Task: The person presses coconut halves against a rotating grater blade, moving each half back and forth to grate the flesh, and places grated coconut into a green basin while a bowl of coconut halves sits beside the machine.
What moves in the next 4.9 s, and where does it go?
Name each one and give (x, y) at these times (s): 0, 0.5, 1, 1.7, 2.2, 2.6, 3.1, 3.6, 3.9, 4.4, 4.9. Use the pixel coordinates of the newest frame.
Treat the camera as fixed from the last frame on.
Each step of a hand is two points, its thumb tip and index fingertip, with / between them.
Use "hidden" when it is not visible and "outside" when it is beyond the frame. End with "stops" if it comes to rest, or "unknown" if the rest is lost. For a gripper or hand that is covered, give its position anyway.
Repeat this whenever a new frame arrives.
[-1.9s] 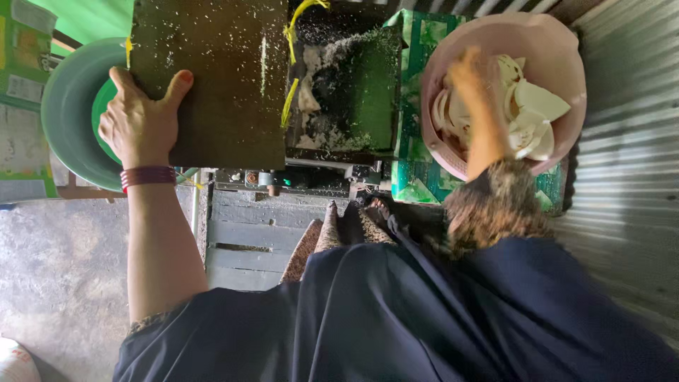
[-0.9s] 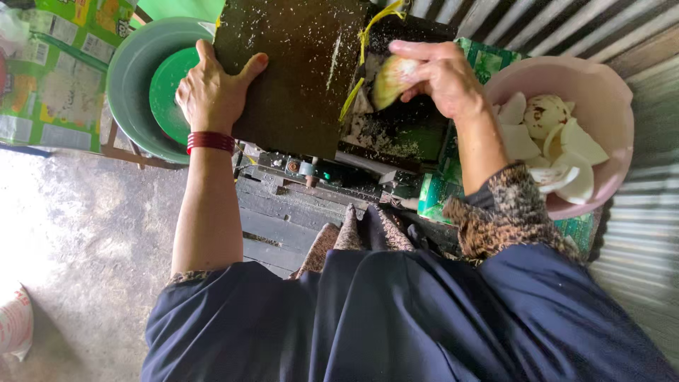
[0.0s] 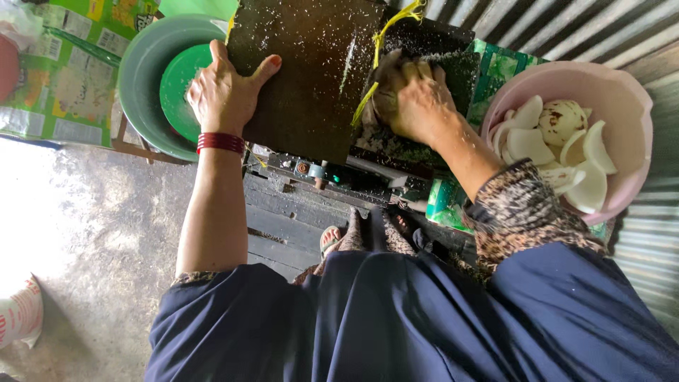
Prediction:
yellowish coconut piece: (389, 95) (407, 106) (403, 90) (403, 88) (397, 88) (397, 101) (397, 97) (393, 103) (389, 103) (387, 100) (388, 111)
right hand: (408, 114)/(411, 104) (421, 123)/(402, 96) (410, 115)/(392, 91) (420, 114)/(395, 95) (422, 108)/(377, 96) (405, 121)/(383, 111) (402, 120)/(383, 88) (386, 125)/(389, 79) (393, 132)/(393, 74) (378, 117)/(387, 68) (394, 130)/(396, 80)

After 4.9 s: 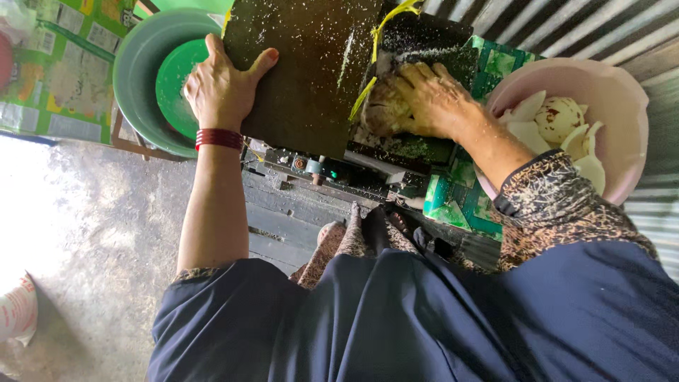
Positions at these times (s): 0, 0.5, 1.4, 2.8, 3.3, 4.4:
right hand: (392, 126)/(394, 77) (385, 123)/(390, 84) (390, 127)/(408, 86) (395, 112)/(398, 97) (391, 118)/(393, 101) (383, 123)/(395, 112)

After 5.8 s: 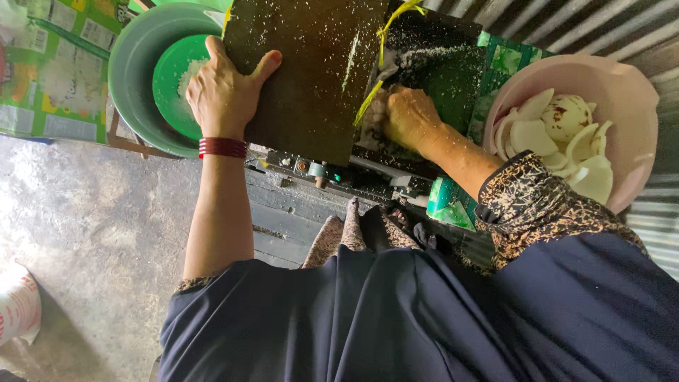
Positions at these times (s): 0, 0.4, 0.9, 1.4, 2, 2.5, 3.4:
white coconut piece: (532, 137) (532, 137) (532, 137) (532, 137) (532, 137) (499, 120) (432, 84)
left hand: (281, 57)/(218, 54) (280, 58)/(219, 53) (280, 56)/(219, 53) (279, 57)/(219, 57) (278, 56)/(216, 54) (253, 65)/(201, 57) (274, 54)/(215, 52)
right hand: (387, 118)/(391, 109) (382, 119)/(383, 105) (390, 114)/(398, 110) (385, 110)/(394, 109) (378, 112)/(378, 109) (516, 77)/(512, 77) (448, 95)/(440, 56)

